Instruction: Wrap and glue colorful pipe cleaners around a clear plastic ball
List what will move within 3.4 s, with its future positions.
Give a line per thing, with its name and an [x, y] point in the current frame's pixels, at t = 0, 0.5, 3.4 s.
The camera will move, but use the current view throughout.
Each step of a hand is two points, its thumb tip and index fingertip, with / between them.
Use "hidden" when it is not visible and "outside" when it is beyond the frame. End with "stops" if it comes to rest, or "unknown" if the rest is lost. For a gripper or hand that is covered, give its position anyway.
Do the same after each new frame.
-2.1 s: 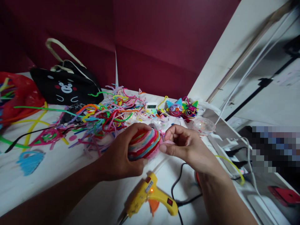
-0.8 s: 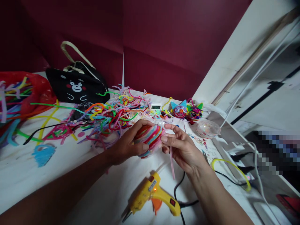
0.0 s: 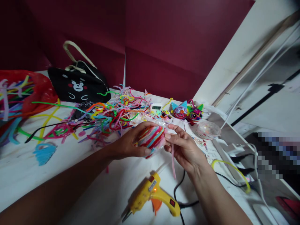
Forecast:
plastic ball wrapped in colorful pipe cleaners: [152, 139] [149, 139] [145, 149]
yellow hot glue gun: [151, 193] [151, 193] [189, 177]
pink pipe cleaner: [172, 153] [172, 154] [159, 139]
left hand: [152, 154]/[156, 128] [151, 150]/[154, 130] [148, 158]/[153, 139]
right hand: [165, 137]/[170, 126] [161, 136]/[166, 129] [183, 183]/[189, 179]

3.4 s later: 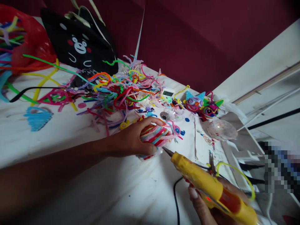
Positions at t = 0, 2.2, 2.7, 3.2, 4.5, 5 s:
yellow hot glue gun: [209, 186] hidden [201, 193] [208, 189] hidden [215, 193]
left hand: [157, 150]/[164, 128] [155, 155]/[163, 129] [155, 154]/[163, 130] [156, 154]/[163, 129] [154, 157]/[163, 131] [154, 153]/[164, 130]

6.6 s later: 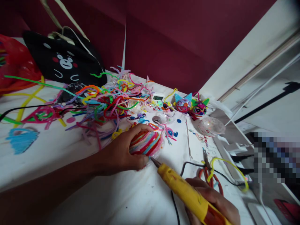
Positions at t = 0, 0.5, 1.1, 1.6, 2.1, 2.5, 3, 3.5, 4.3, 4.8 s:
plastic ball wrapped in colorful pipe cleaners: [147, 143] [145, 148] [146, 149] [146, 150] [146, 149] [135, 128] [136, 132] [138, 132] [141, 136] [140, 136]
yellow hot glue gun: [191, 200] [200, 190] [200, 186] [201, 184] [204, 189] [173, 173] [159, 186] stops
pink pipe cleaner: [165, 131] [166, 131] [168, 130] [168, 131] [169, 130] [163, 133] [161, 138] [157, 131] [156, 143] [153, 142]
left hand: [145, 160]/[153, 135] [143, 162]/[153, 134] [144, 165]/[153, 137] [143, 166]/[154, 137] [144, 166]/[154, 137] [135, 140]/[140, 113] [139, 143]/[144, 117] [139, 144]/[143, 118] [139, 151]/[145, 124] [142, 152]/[147, 126]
right hand: [186, 199]/[188, 196] [190, 192]/[193, 186] [192, 185]/[192, 184] [190, 185]/[196, 184] [194, 190]/[194, 188] [173, 188]/[172, 178] [168, 155]/[162, 154] [157, 148]/[156, 151] [158, 150]/[156, 154] [154, 149]/[154, 153]

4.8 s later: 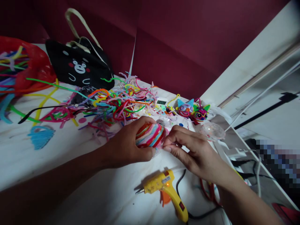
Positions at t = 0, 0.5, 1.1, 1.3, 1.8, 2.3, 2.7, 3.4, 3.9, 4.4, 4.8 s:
plastic ball wrapped in colorful pipe cleaners: [150, 136] [150, 136] [151, 138] [152, 139] [152, 141] [152, 143] [152, 146] [154, 150] [155, 153] [156, 157] [157, 158]
pink pipe cleaner: [164, 142] [165, 139] [167, 139] [167, 139] [169, 138] [170, 138] [174, 138] [177, 139] [179, 138] [182, 139] [184, 138]
left hand: [152, 150]/[156, 128] [154, 150]/[156, 130] [150, 151]/[157, 130] [150, 152]/[158, 131] [152, 154]/[159, 131] [150, 156]/[161, 133] [149, 161]/[162, 132] [146, 166]/[166, 135] [143, 169]/[167, 137] [140, 174]/[165, 137] [147, 177]/[168, 141]
right hand: [165, 147]/[165, 151] [164, 147]/[164, 150] [168, 145]/[170, 147] [167, 145]/[169, 148] [170, 144]/[171, 146] [171, 144]/[173, 145] [173, 145]/[178, 145] [175, 149]/[181, 145] [179, 150]/[183, 144] [183, 155]/[186, 146] [186, 155]/[186, 145]

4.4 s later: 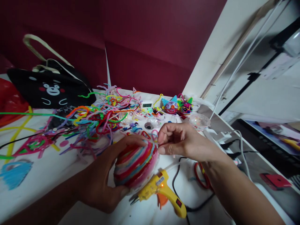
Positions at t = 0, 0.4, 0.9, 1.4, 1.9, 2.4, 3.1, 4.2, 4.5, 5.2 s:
plastic ball wrapped in colorful pipe cleaners: [136, 164] [137, 166] [137, 167] [136, 167] [137, 161] [139, 157] [138, 165] [120, 136] [121, 134] [126, 130]
yellow hot glue gun: [158, 187] [158, 187] [158, 187] [158, 187] [158, 187] [158, 187] [158, 187] [158, 189] [157, 189] [175, 164]
pink pipe cleaner: [156, 141] [157, 140] [157, 146] [164, 163] [163, 165] [162, 162] [160, 165] [136, 150] [138, 148] [141, 147]
left hand: [125, 186]/[141, 143] [131, 187]/[144, 146] [128, 190]/[144, 148] [128, 193]/[147, 155] [131, 182]/[145, 147] [132, 185]/[144, 142] [131, 188]/[156, 162] [133, 152]/[130, 119] [133, 150]/[128, 118] [139, 143]/[134, 116]
right hand: [155, 157]/[162, 146] [157, 156]/[162, 146] [160, 159]/[160, 142] [160, 159]/[157, 139] [158, 151]/[160, 136] [158, 147]/[161, 136] [154, 151]/[156, 137] [173, 204]/[170, 198] [172, 202]/[170, 198] [179, 180]/[178, 176]

